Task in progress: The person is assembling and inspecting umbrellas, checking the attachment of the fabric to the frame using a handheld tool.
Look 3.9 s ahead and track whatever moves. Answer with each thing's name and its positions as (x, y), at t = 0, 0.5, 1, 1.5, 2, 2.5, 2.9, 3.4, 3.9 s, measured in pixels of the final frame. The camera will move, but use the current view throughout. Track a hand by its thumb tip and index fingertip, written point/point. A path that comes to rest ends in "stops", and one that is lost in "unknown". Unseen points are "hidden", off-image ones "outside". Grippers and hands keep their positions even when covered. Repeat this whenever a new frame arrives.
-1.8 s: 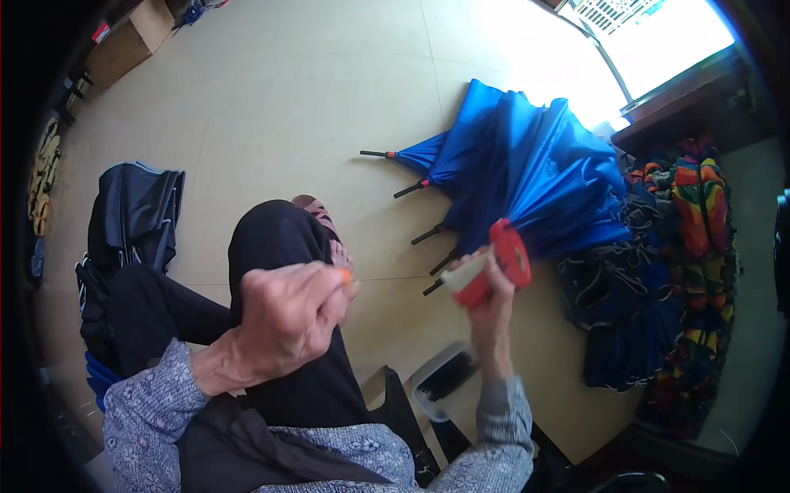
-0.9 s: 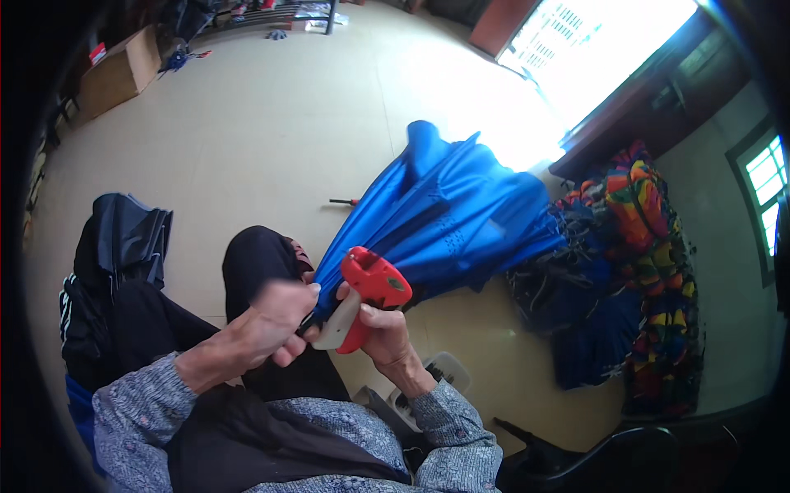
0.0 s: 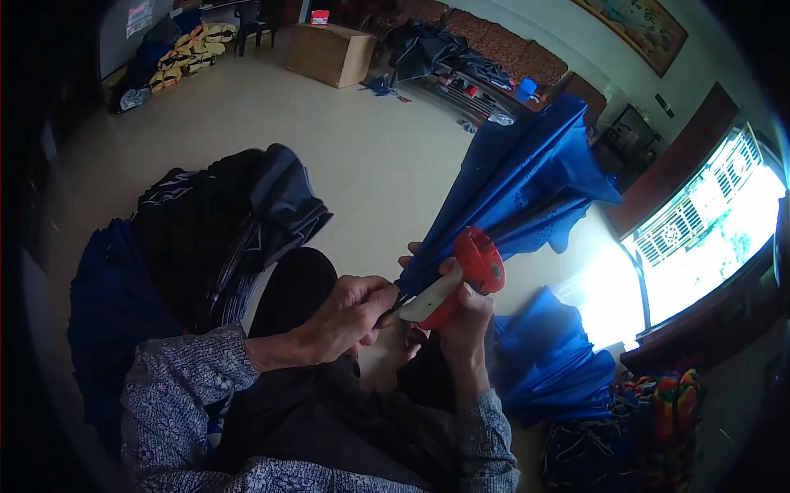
red tagging gun: (464, 274) (515, 265) (455, 261) (496, 285) (499, 258) (556, 208) (530, 196) (474, 285) (489, 289)
blue and black double-layer umbrella: (518, 191) (613, 107) (580, 194) (633, 150) (592, 151) (594, 193) (576, 175) (517, 132) (497, 132)
left hand: (396, 290)/(393, 312) (377, 264)/(396, 310) (385, 279)/(386, 269) (462, 263)/(461, 267) (417, 290)/(405, 333) (260, 344)/(251, 372) (292, 323)/(285, 351) (398, 251)/(390, 273) (388, 298)/(379, 295)
right hand: (470, 291)/(442, 265) (498, 296)/(479, 224) (439, 265)/(439, 242) (491, 306)/(473, 254) (510, 253)/(481, 236) (568, 200)/(548, 191) (537, 185)/(524, 180) (467, 285)/(454, 278) (486, 288)/(474, 280)

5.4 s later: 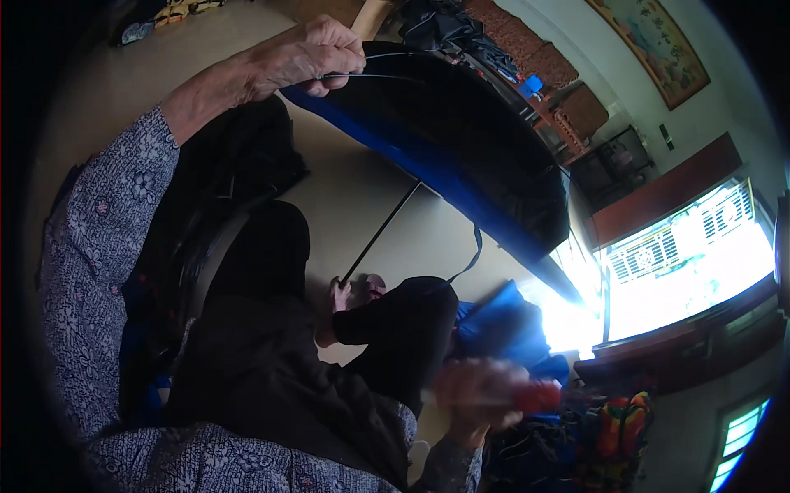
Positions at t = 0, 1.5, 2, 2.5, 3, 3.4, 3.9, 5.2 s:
red tagging gun: (512, 396) (613, 468) (579, 242) (399, 284) (321, 358) (418, 290) (417, 225) (393, 229)
blue and black double-layer umbrella: (438, 142) (447, 156) (472, 137) (459, 173) (434, 205) (427, 210) (429, 226) (441, 236)
left hand: (369, 62)/(352, 75) (398, 137)/(407, 159) (422, 161)/(415, 176) (373, 132)/(371, 148) (377, 158)/(377, 165) (376, 191)/(377, 199) (372, 201)/(366, 207) (375, 201)/(367, 220)
right hand: (505, 424)/(490, 396) outside (556, 231)/(570, 212) (369, 304)/(383, 282) (316, 368)/(322, 345) (409, 285)/(399, 284) (407, 213)/(405, 213) (397, 217)/(385, 214)

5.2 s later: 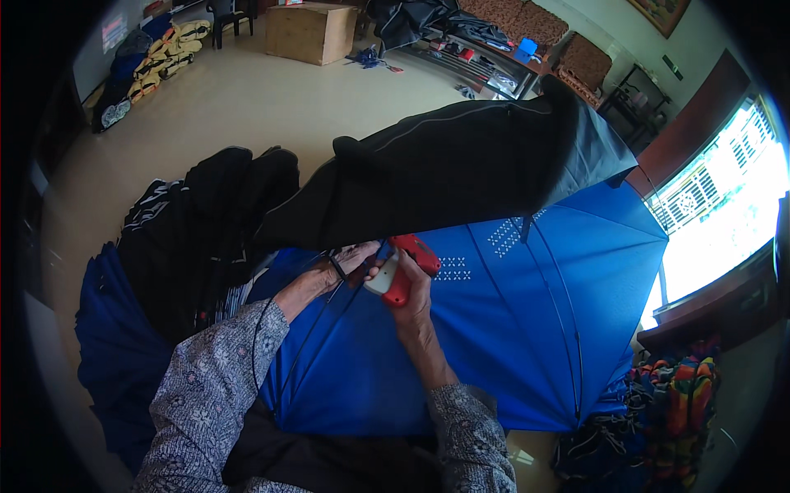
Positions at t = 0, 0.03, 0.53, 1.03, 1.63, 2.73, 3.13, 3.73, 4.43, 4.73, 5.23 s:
red tagging gun: (406, 265) (406, 265) (407, 263) (418, 257) (416, 263) (400, 308) (371, 341) (367, 346) (365, 338) (363, 332) (638, 430)
blue and black double-layer umbrella: (463, 259) (463, 259) (461, 257) (459, 254) (464, 257) (438, 262) (430, 274) (432, 272) (433, 277) (451, 261) (452, 274)
left hand: (378, 238)/(375, 260) (378, 238)/(376, 260) (376, 240)/(375, 263) (365, 248)/(368, 268) (381, 238)/(381, 257) (342, 257)/(364, 272) (328, 312)/(336, 330) (328, 312)/(327, 333) (326, 313)/(323, 338) (332, 313)/(326, 336) (321, 261)/(311, 280)
right hand: (406, 251)/(394, 248) (404, 251)/(393, 248) (401, 250)/(395, 248) (403, 245)/(398, 246) (411, 250)/(403, 250) (392, 297)/(382, 297) (354, 335)/(354, 329) (354, 342)/(346, 339) (360, 334)/(343, 335) (347, 332)/(340, 333) (639, 413)/(623, 379)

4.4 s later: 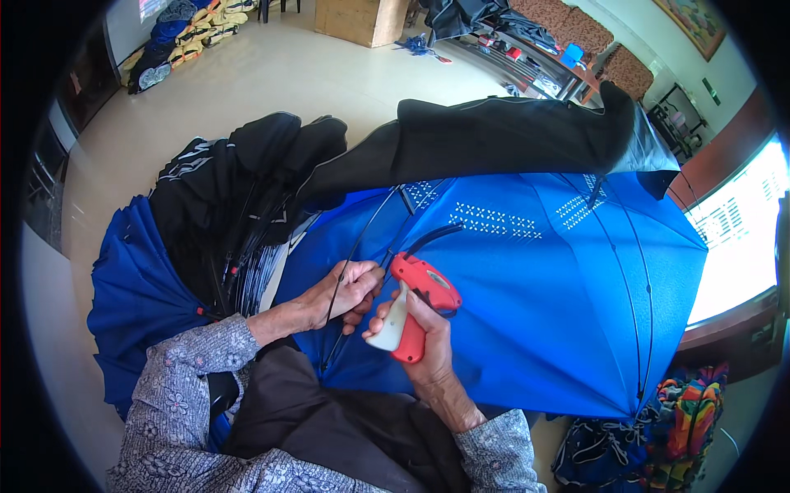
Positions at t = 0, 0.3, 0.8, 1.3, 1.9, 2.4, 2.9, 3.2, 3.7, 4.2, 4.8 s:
red tagging gun: (418, 298) (418, 292) (679, 391) (420, 344) (501, 300) (479, 272) (476, 275) (475, 274) (479, 275) (474, 274) (479, 268)
blue and black double-layer umbrella: (491, 246) (510, 232) (508, 246) (506, 269) (507, 282) (498, 281) stops
left hand: (381, 270)/(373, 295) (387, 271)/(377, 294) (382, 219)/(368, 237) (394, 199)/(391, 217) (458, 222)/(458, 237) (461, 239)/(455, 247) (453, 238)/(445, 249) (453, 239)/(445, 250) (452, 232)/(445, 244) (448, 234)/(447, 242) (460, 230)/(456, 238)
right hand: (415, 293)/(396, 293) (404, 289)/(394, 291) (682, 370)/(667, 341) (406, 342)/(399, 338) (494, 281)/(487, 280) (477, 249)/(476, 246) (476, 253)/(469, 249) (474, 251)/(468, 248) stops

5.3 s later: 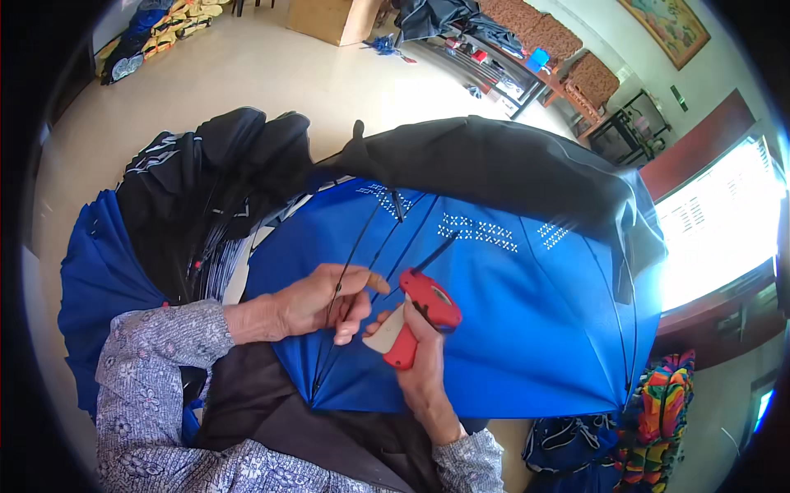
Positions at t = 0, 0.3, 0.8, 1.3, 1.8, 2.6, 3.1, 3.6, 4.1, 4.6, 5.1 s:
red tagging gun: (418, 312) (410, 315) (407, 318) (406, 312) (407, 312) (415, 317) (558, 327) (322, 343) (321, 347) (360, 337) (433, 302)
blue and black double-layer umbrella: (469, 259) (460, 261) (464, 261) (468, 260) (470, 263) (449, 265) (455, 230) (470, 249) (483, 241) (478, 235) (467, 238)
left hand: (369, 264)/(385, 290) (374, 279)/(374, 303) unknown
right hand: (412, 301)/(400, 301) (397, 306)/(396, 302) (392, 309)/(394, 304) (403, 309)/(385, 307) (393, 310)/(383, 310) (411, 315)/(402, 311) (546, 344)/(530, 318) (309, 364)/(302, 345) (305, 367)/(299, 349) (341, 357)/(332, 336) (427, 291)/(417, 292)

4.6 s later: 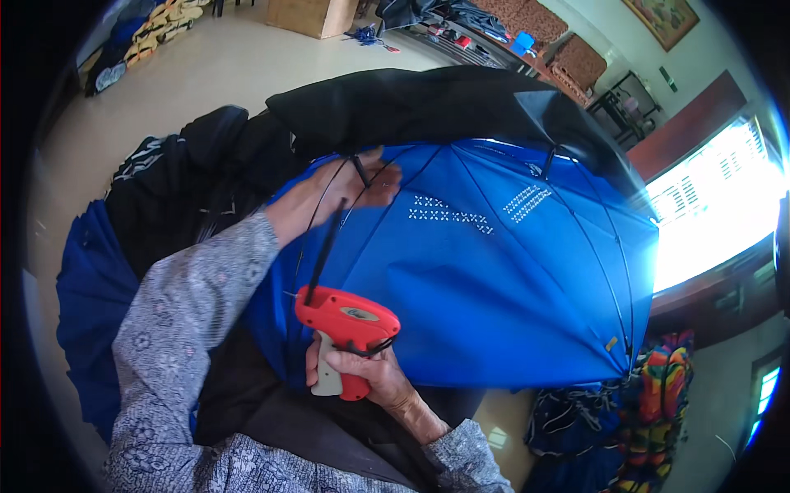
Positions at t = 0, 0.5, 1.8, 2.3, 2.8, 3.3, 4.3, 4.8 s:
red tagging gun: (344, 334) (419, 293) (409, 231) (410, 229) (411, 229) (412, 225) (382, 303) (385, 301)
blue and black double-layer umbrella: (463, 222) (452, 226) (467, 230) (468, 229) (469, 231) (465, 230) (431, 234) (434, 233)
left hand: (379, 155)/(388, 171) (382, 189)/(386, 200) (367, 207)/(371, 218) (375, 213)/(377, 222) (359, 214)/(363, 220) (368, 215)/(373, 218) (343, 273)/(345, 294) (341, 274)/(339, 297)
right hand: (327, 356)/(318, 335) (412, 283)/(403, 283) (405, 217)/(398, 215) (407, 218)/(400, 217) (408, 217)/(397, 219) (402, 220)/(400, 217) (364, 299)/(364, 293) (379, 300)/(364, 299)

